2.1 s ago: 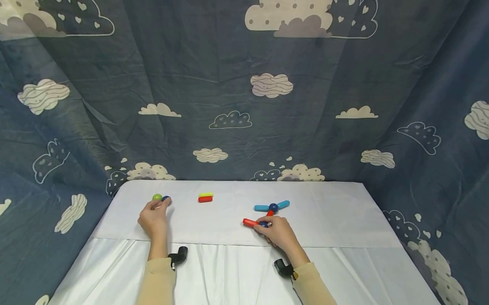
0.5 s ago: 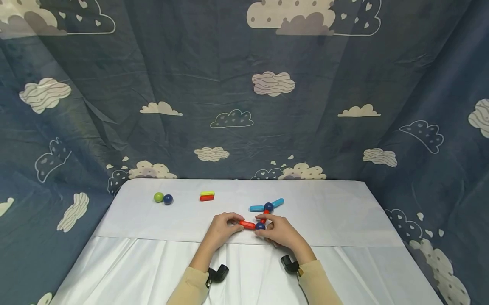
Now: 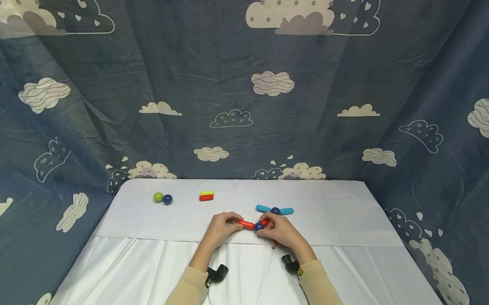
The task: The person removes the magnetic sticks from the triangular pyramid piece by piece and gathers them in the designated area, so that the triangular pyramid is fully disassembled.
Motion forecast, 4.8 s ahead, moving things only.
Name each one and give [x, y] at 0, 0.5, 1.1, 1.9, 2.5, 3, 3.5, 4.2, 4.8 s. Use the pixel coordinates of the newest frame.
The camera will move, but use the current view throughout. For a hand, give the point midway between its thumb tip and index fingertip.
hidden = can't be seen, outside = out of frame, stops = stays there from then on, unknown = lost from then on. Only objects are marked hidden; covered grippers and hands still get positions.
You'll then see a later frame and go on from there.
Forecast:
red magnetic stick: [247, 225] [247, 225] [245, 224] [215, 202] [207, 203] stops
left hand: [250, 222] [251, 224] [249, 222] [218, 201] [210, 201] [208, 201] [212, 201] [258, 222] [259, 222]

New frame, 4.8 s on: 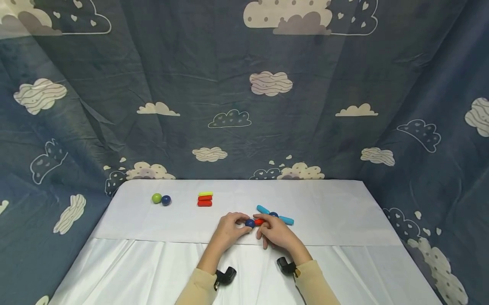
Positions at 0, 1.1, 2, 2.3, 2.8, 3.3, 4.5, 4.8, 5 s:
dark blue magnetic ball: [250, 223] [246, 223] [243, 220] [241, 214] [208, 193] [162, 182] [145, 197] stops
left hand: [258, 222] [256, 221] [253, 218] [249, 212] [217, 192] [170, 181] [152, 196] stops

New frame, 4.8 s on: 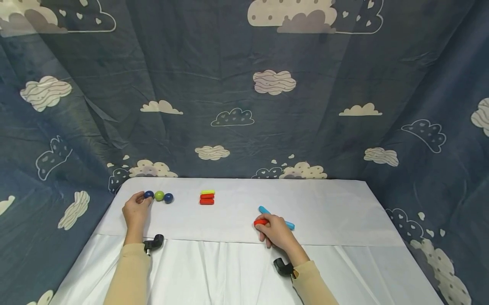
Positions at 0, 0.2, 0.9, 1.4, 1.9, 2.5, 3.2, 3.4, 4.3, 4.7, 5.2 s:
red magnetic stick: [261, 222] [261, 222] [260, 222] [260, 222] [259, 222] [257, 224] [258, 224] [258, 224] [264, 233] [266, 233] [268, 235]
dark blue magnetic ball: hidden hidden hidden hidden [272, 215] [270, 215] [270, 216] [269, 216] [265, 217] stops
light blue magnetic stick: [264, 211] [264, 211] [264, 210] [261, 211] [260, 211] [258, 212] [257, 210] [258, 212] [253, 223] stops
light blue magnetic stick: [290, 225] [290, 226] [289, 225] [287, 224] [286, 222] [284, 220] [284, 220] [281, 217] [271, 208] [269, 207] [263, 207]
left hand: [155, 195] [155, 195] [151, 191] [192, 186] [240, 206] [259, 225] [260, 225] [260, 226] [257, 223] [257, 225] [253, 220]
right hand: [262, 223] [262, 223] [261, 223] [261, 223] [260, 223] [262, 223] [264, 219] [270, 212] [267, 214] [268, 214] [266, 218]

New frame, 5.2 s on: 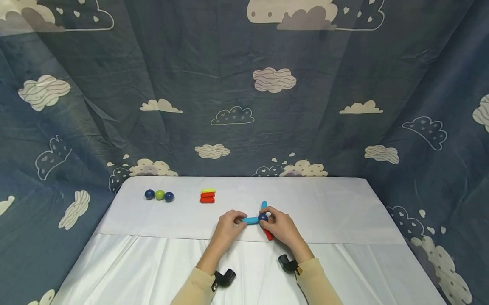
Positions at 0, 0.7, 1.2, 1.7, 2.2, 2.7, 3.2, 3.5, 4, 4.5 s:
red magnetic stick: [268, 234] [267, 237] [267, 237] [267, 237] [267, 237] [266, 237] [267, 238] [267, 237] [264, 224] [265, 224]
dark blue magnetic ball: [263, 219] [262, 221] [262, 221] [262, 221] [262, 221] [262, 221] [261, 221] [260, 221] [255, 221] [253, 225]
light blue magnetic stick: [251, 220] [249, 223] [246, 218] [222, 206] [207, 204] stops
light blue magnetic stick: [264, 206] [264, 209] [265, 209] [265, 209] [265, 209] [265, 209] [264, 209] [260, 209] [249, 212] [241, 219]
left hand: [254, 219] [253, 220] [250, 216] [225, 206] [210, 203] [209, 203] [209, 201] [219, 202] [240, 212] [245, 216]

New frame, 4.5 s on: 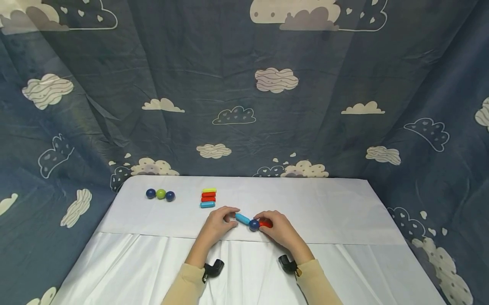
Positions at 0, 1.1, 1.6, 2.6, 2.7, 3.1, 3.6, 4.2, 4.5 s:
light blue magnetic stick: [242, 219] [244, 223] [236, 216] [208, 209] stops
left hand: [246, 216] [247, 221] [239, 215] [211, 208] [210, 208] [210, 208] [216, 205] [247, 217] [258, 221]

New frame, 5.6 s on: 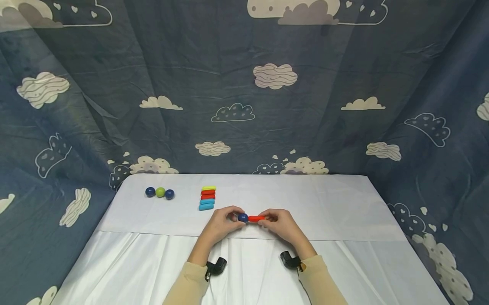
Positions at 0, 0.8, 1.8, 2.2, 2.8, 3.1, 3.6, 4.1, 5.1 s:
red magnetic stick: [257, 219] [259, 217] [259, 217] [259, 216] [259, 216] [259, 216] [260, 215] [256, 217] [236, 214]
dark blue magnetic ball: [243, 218] [239, 214] [167, 193] [157, 197] stops
left hand: [252, 217] [248, 213] [175, 192] [166, 196] [165, 199] [165, 199] [180, 188] [253, 211] [238, 213]
right hand: [265, 219] [268, 217] [268, 217] [268, 217] [267, 217] [268, 217] [267, 217] [265, 218] [248, 214]

